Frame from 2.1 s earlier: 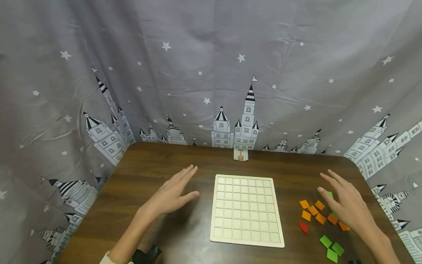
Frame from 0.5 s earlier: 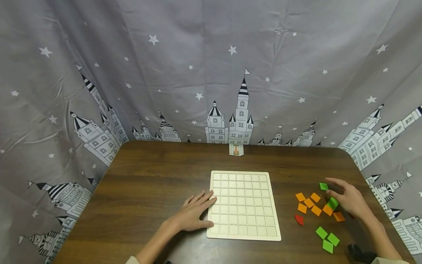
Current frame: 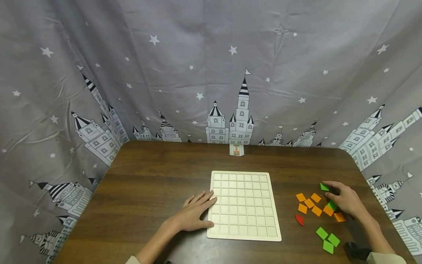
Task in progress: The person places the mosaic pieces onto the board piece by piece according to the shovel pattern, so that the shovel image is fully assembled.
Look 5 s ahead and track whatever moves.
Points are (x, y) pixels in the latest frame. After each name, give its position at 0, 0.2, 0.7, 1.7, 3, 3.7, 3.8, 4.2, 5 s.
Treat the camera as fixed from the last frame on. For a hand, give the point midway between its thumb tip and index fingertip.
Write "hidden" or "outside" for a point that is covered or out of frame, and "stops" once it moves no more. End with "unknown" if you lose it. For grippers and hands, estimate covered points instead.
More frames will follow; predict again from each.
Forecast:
green square tile: (324, 187) (324, 187) (325, 187) (290, 174) (251, 177) stops
right hand: (315, 187) (316, 187) (317, 187) (282, 175) (243, 176) (241, 176) (240, 177) (240, 176) (278, 169)

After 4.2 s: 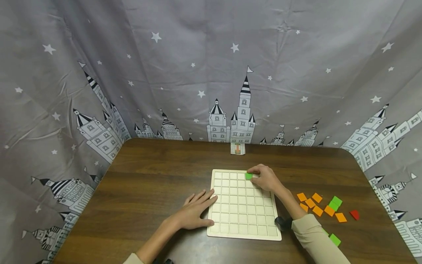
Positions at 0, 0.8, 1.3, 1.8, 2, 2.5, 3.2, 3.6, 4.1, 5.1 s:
green square tile: (337, 201) (337, 201) (337, 201) (337, 201) (337, 201) (335, 200) (331, 193) (315, 182) (289, 172) (248, 173)
right hand: (241, 175) (279, 169) (321, 181) (329, 197) (327, 197) (325, 199) (321, 192) (305, 182) (281, 173) (239, 172)

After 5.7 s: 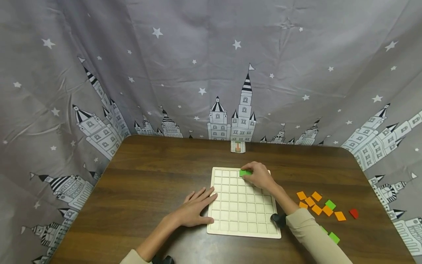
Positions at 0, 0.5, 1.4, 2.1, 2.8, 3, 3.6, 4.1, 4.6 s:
right hand: (234, 173) (232, 173) (232, 173) (233, 173) (258, 169) (271, 169) (310, 185) (324, 198) (323, 198)

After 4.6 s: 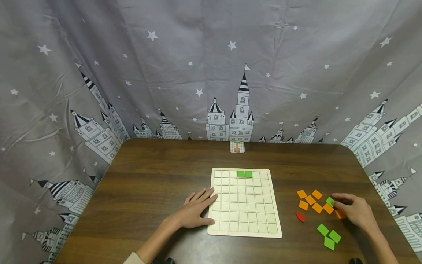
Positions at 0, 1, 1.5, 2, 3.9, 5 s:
green square tile: (330, 201) (331, 199) (323, 193) (301, 185) (236, 172) (233, 174)
right hand: (323, 196) (322, 196) (314, 192) (292, 184) (228, 172) (224, 174)

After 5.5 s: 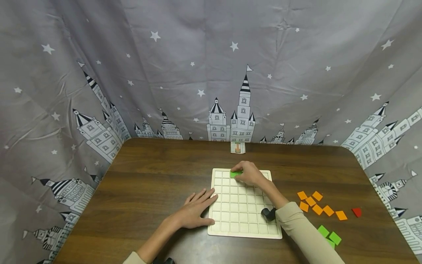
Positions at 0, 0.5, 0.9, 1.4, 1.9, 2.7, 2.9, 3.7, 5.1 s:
orange square tile: (317, 196) (317, 196) (317, 196) (317, 196) (317, 196) (317, 196) (318, 195) (317, 194) (285, 181)
right hand: (225, 174) (225, 174) (229, 173) (249, 169) (282, 172) (310, 192) (310, 194) (309, 194) (277, 182)

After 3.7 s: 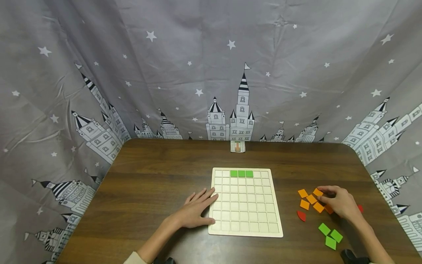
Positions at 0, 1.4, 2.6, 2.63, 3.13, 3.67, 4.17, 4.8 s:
orange square tile: (318, 192) (285, 180) (250, 181) (249, 181) (246, 181) (243, 182) stops
right hand: (309, 192) (277, 180) (242, 180) (242, 180) (239, 181) (236, 181) stops

